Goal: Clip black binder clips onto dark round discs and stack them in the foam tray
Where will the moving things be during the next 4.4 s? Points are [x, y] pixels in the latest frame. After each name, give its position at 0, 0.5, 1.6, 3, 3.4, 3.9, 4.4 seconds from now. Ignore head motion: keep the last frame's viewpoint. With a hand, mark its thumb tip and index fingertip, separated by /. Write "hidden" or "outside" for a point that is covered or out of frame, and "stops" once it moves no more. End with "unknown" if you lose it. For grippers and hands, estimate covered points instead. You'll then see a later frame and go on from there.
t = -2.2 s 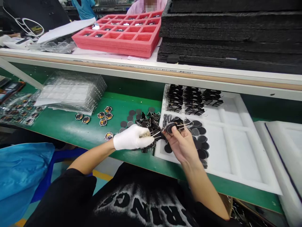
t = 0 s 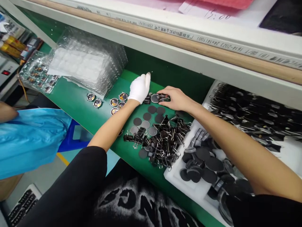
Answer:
dark round disc: [155, 98] [154, 99] [152, 98] outside hidden hidden hidden
black binder clip: [161, 98] [160, 99] [158, 98] outside hidden hidden hidden
black binder clip: [147, 100] [148, 100] [147, 99] outside hidden hidden hidden
dark round disc: hidden hidden hidden hidden hidden [242, 177] [239, 193]
left hand: [148, 74]/[147, 80] [147, 80]/[149, 74] [148, 74]/[148, 79] [158, 144]/[160, 139] [139, 138]/[144, 130] [131, 140]/[132, 126] [115, 117]/[113, 117]
right hand: [159, 103]/[155, 95] [158, 105]/[153, 97] [155, 104]/[152, 97] outside outside [241, 179]/[241, 170] [231, 190]/[253, 183]

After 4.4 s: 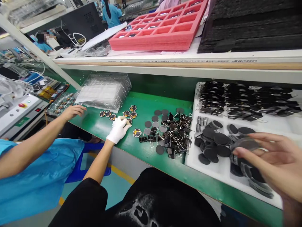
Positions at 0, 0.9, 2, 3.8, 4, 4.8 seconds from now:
dark round disc: [245, 146] [176, 121] [199, 123] [206, 120] [178, 105] [161, 105]
round watch part with orange circuit: [128, 121] [175, 122] hidden hidden hidden hidden
left hand: [130, 124]/[127, 126] [176, 128]/[184, 107] [159, 110]/[156, 115] unknown
right hand: [239, 146]/[249, 133] [176, 120]/[183, 113] [195, 123]/[195, 118] [202, 123]/[199, 114] [175, 112]/[173, 104] [161, 110]/[159, 104]

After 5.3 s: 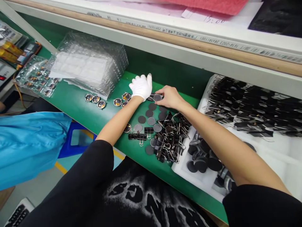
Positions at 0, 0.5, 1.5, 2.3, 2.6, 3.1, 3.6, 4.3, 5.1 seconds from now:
dark round disc: [158, 98] [156, 98] [176, 100] [159, 97] [154, 93] [151, 92] [156, 85] outside outside
black binder clip: [151, 98] [151, 98] [184, 100] [165, 97] [160, 93] [156, 92] [161, 88] outside hidden
black binder clip: hidden hidden [128, 132] [147, 92] [147, 93] [147, 94] [150, 82] outside outside
left hand: [149, 79]/[147, 76] [150, 78]/[147, 76] [136, 125]/[126, 125] [146, 70]/[141, 75] [145, 75]/[143, 73] [146, 76]/[145, 73] [148, 65]/[153, 73] [165, 110]/[169, 109] [150, 119]/[153, 120]
right hand: [156, 102]/[154, 95] [154, 103]/[152, 95] [172, 88]/[177, 94] [161, 104]/[159, 93] [156, 97]/[155, 91] [153, 96]/[152, 91] [159, 84]/[157, 91] outside outside

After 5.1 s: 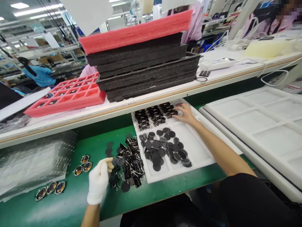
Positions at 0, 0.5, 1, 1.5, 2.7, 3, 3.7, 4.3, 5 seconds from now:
dark round disc: hidden hidden [155, 144] [136, 161] [137, 170] [134, 167] [140, 161] [137, 160] [141, 165]
round watch part with orange circuit: [87, 167] [87, 167] [89, 171] [104, 159] [136, 165] [134, 167] hidden hidden hidden
black binder clip: hidden hidden hidden hidden hidden hidden hidden [129, 156] [136, 158]
left hand: [103, 163]/[110, 161] [83, 178]/[82, 172] [90, 177]/[90, 162] [110, 164]/[105, 155] [140, 169]/[136, 161] [140, 170]/[136, 161] [124, 152]/[122, 149] [124, 158]/[128, 149] [138, 164]/[128, 175]

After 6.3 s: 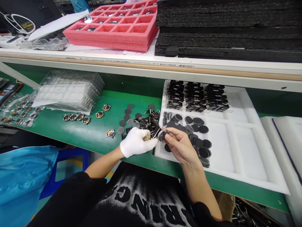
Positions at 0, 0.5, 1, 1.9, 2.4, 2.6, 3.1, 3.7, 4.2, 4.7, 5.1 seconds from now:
dark round disc: [164, 136] [168, 128] [163, 129] [168, 134] [155, 140] [158, 142] [156, 137] [156, 136] [170, 134] [220, 121] [220, 111]
black binder clip: [156, 132] [160, 134] [159, 134] [165, 143] hidden hidden hidden hidden [167, 148] [230, 123] [227, 113]
black binder clip: hidden hidden hidden [132, 120] [150, 126] [150, 126] [150, 127] [155, 128] [167, 128] [211, 120] [213, 110]
left hand: [154, 139]/[142, 141] [155, 142]/[145, 148] [156, 142]/[148, 149] [135, 121]/[133, 119] [150, 121]/[151, 117] [157, 116]/[154, 124] [147, 100]/[150, 120] [152, 103]/[153, 122] [176, 98]/[171, 123] [165, 106]/[172, 116] [146, 115]/[152, 122]
right hand: [164, 135]/[161, 130] [169, 126]/[168, 123] [164, 129]/[164, 126] [168, 134]/[165, 132] [151, 141]/[150, 135] [152, 140]/[150, 134] [153, 139]/[153, 132] [152, 136]/[161, 123] [172, 150]/[175, 128] [219, 125]/[216, 119] [218, 111]/[214, 107]

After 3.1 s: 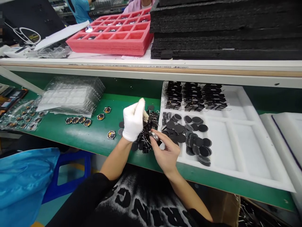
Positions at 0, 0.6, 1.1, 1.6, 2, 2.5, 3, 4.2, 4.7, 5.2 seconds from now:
dark round disc: [155, 136] [155, 135] [167, 131] [217, 119] [219, 110] hidden hidden hidden hidden hidden
black binder clip: hidden hidden [165, 146] [226, 120] [225, 111] hidden hidden hidden hidden hidden
black binder clip: [148, 125] [153, 127] [165, 127] [208, 117] [212, 109] hidden hidden hidden hidden hidden
dark round disc: hidden hidden hidden hidden hidden hidden [201, 141] [177, 129] [188, 157] [167, 142]
round watch part with orange circuit: [101, 117] [101, 117] [101, 117] [101, 117] [101, 117] [101, 117] [103, 117] [163, 147] stops
left hand: [144, 99]/[149, 119] [150, 103]/[152, 121] [172, 97]/[168, 122] [163, 105]/[170, 115] [145, 115]/[151, 122] [94, 120]/[100, 118] [106, 120]/[103, 113] [163, 152]/[159, 140] [168, 143]/[172, 140] [167, 139]/[171, 134]
right hand: [152, 138]/[152, 131] [151, 135]/[159, 122] [170, 147]/[172, 125] [216, 123]/[212, 116] [216, 109]/[213, 106] [204, 138]/[201, 130] [203, 142]/[202, 140] [177, 133]/[180, 131] [185, 162]/[190, 160] [170, 154]/[165, 149]

